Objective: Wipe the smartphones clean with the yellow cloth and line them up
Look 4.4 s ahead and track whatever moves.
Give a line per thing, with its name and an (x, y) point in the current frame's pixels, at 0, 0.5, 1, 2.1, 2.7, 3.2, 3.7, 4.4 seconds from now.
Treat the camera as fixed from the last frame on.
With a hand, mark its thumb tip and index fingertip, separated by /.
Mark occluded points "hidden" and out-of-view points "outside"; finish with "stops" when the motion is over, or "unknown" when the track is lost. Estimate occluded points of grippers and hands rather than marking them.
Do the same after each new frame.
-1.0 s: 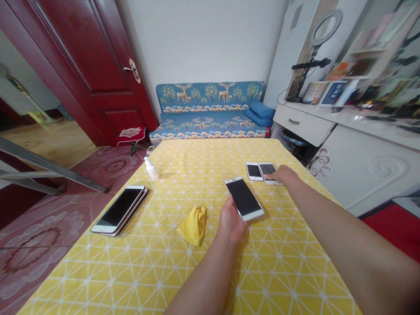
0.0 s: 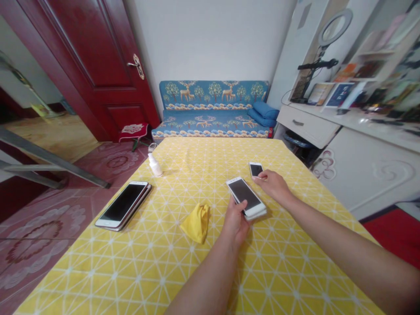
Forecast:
large white smartphone: (248, 201) (248, 202) (250, 205) (260, 185) (197, 199) (160, 210) (159, 218) (159, 218)
medium white smartphone: (245, 196) (246, 196) (248, 201) (260, 191) (191, 193) (157, 206) (154, 212) (154, 212)
small white smartphone: (257, 171) (254, 173) (251, 191) (265, 203) (184, 193) (154, 204) stops
left hand: (249, 200)/(242, 188) (249, 200)/(243, 188) (241, 192)/(247, 189) (258, 211)/(252, 190) (183, 191)/(181, 183) (149, 202)/(147, 194) (161, 208)/(150, 194) (160, 211)/(145, 198)
right hand: (253, 179)/(258, 180) (250, 176)/(259, 172) (252, 188)/(249, 188) (261, 197)/(260, 186) (271, 189)/(257, 183) (268, 189)/(254, 184) (265, 190)/(252, 185) (199, 243)/(194, 230)

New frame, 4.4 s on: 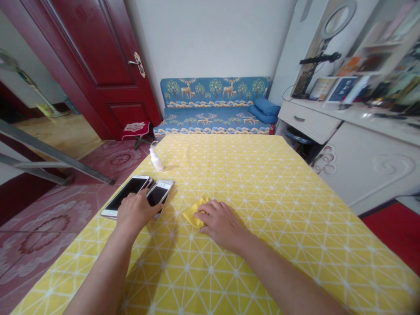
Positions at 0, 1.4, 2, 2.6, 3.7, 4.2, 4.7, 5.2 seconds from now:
small white smartphone: (156, 196) (225, 194) (221, 192) (229, 202) (234, 205) (212, 192) (216, 192) (222, 208)
yellow cloth: (196, 214) (251, 185) (215, 203) (229, 193) (243, 188) (214, 201) (221, 199) (238, 189)
left hand: (162, 203)/(147, 191) (224, 196)/(228, 191) (219, 200)/(221, 199) (224, 200)/(234, 201) (229, 209)/(232, 190) (214, 197)/(211, 182) (216, 196)/(216, 195) (221, 197)/(234, 204)
right hand: (198, 232)/(193, 220) (254, 183)/(251, 182) (217, 213)/(208, 203) (231, 200)/(222, 188) (241, 187)/(241, 197) (219, 208)/(211, 200) (224, 207)/(218, 196) (240, 190)/(235, 177)

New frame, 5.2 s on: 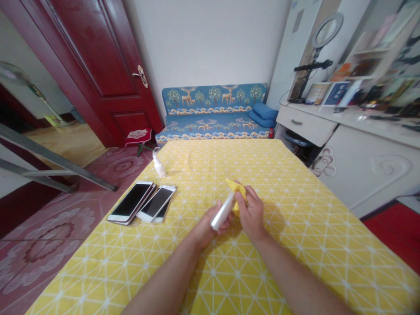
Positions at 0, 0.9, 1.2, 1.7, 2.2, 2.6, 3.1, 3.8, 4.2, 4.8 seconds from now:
small white smartphone: (223, 211) (211, 203) (202, 197) (215, 198) (227, 195) (263, 187) (258, 179) (253, 169) stops
yellow cloth: (238, 192) (216, 208) (219, 237) (221, 247) (221, 247) (221, 247) (221, 247) (221, 247) (214, 247) (215, 222)
left hand: (222, 201)/(234, 207) (209, 194)/(218, 195) (195, 188)/(206, 190) (219, 201)/(224, 197) (220, 201)/(221, 191) (224, 203)/(223, 192) (226, 203)/(226, 196) (223, 200)/(226, 195) (211, 193)/(215, 190) (184, 190)/(181, 180)
right hand: (239, 193)/(235, 181) (223, 216)/(220, 219) (219, 221)/(215, 215) (222, 208)/(216, 200) (234, 197)/(229, 194) (268, 185)/(269, 180) (253, 183)/(255, 175) (242, 173)/(250, 164) (212, 246)/(221, 236) (219, 221)/(217, 223)

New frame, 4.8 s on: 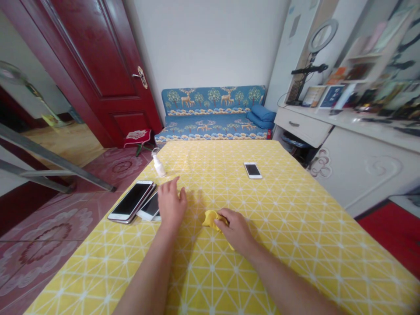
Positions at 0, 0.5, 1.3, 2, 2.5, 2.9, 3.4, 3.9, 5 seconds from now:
medium white smartphone: (152, 205) (160, 199) (195, 200) (215, 198) (220, 205) (227, 215) (208, 195) (215, 196) (223, 201)
yellow cloth: (214, 220) (213, 220) (220, 218) (212, 208) (220, 195) (227, 183) (208, 207) (207, 206) (227, 193)
left hand: (184, 189)/(181, 180) (171, 198)/(160, 188) (202, 192)/(197, 191) (210, 198)/(215, 193) (213, 200)/(226, 199) (223, 208)/(236, 207) (205, 198)/(218, 194) (213, 201)/(222, 201) (220, 206)/(220, 190)
right hand: (218, 219)/(216, 221) (216, 221)/(215, 222) (218, 214)/(218, 216) (224, 219)/(212, 212) (228, 211)/(219, 197) (235, 205)/(228, 189) (222, 220)/(209, 213) (222, 217)/(212, 203) (237, 202)/(232, 193)

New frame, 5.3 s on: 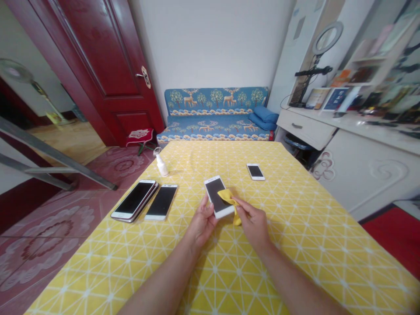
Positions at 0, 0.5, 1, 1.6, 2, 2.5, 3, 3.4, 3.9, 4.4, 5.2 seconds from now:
medium white smartphone: (219, 196) (218, 199) (213, 197) (217, 204) (226, 214) (195, 194) (219, 199) (254, 186) (279, 174) (268, 172) (269, 172)
yellow cloth: (230, 201) (240, 209) (235, 218) (208, 209) (230, 201) (215, 231) (221, 237) (221, 237) (221, 237) (221, 237) (212, 225)
left hand: (217, 203)/(214, 189) (225, 209)/(223, 203) (219, 207)/(215, 203) (215, 201)/(226, 199) (222, 204)/(237, 205) (187, 191)/(197, 185) (224, 206)/(210, 184) (233, 216)/(223, 192) (230, 210)/(231, 203) (230, 209)/(231, 204) (205, 197)/(208, 191)
right hand: (238, 206)/(232, 197) (242, 204)/(239, 193) (237, 209)/(235, 212) (215, 225)/(208, 205) (229, 208)/(236, 187) (215, 229)/(215, 236) (226, 217)/(221, 206) (262, 195)/(258, 197) (289, 178)/(289, 175) (278, 175)/(277, 173) (216, 229)/(215, 226)

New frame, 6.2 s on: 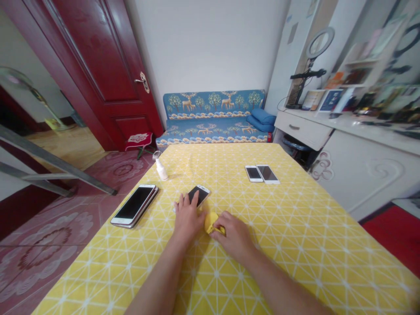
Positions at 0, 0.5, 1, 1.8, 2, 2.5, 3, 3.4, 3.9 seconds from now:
large white smartphone: (193, 199) (192, 203) (196, 196) (214, 208) (220, 211) (222, 214) (221, 214) (220, 214) (212, 205)
yellow cloth: (213, 223) (213, 223) (216, 215) (219, 204) (232, 206) (219, 201) (228, 192) (224, 199) (227, 210)
left hand: (204, 210)/(199, 192) (199, 212)/(184, 197) (189, 193)/(199, 191) (207, 200)/(220, 203) (214, 203)/(224, 202) (211, 203)/(227, 211) unknown
right hand: (214, 232)/(216, 232) (215, 232)/(216, 232) (219, 217)/(222, 221) (221, 216)/(213, 209) (234, 205)/(227, 197) (222, 219)/(211, 205) (232, 208)/(221, 197) (227, 214)/(218, 203) (230, 212)/(222, 206)

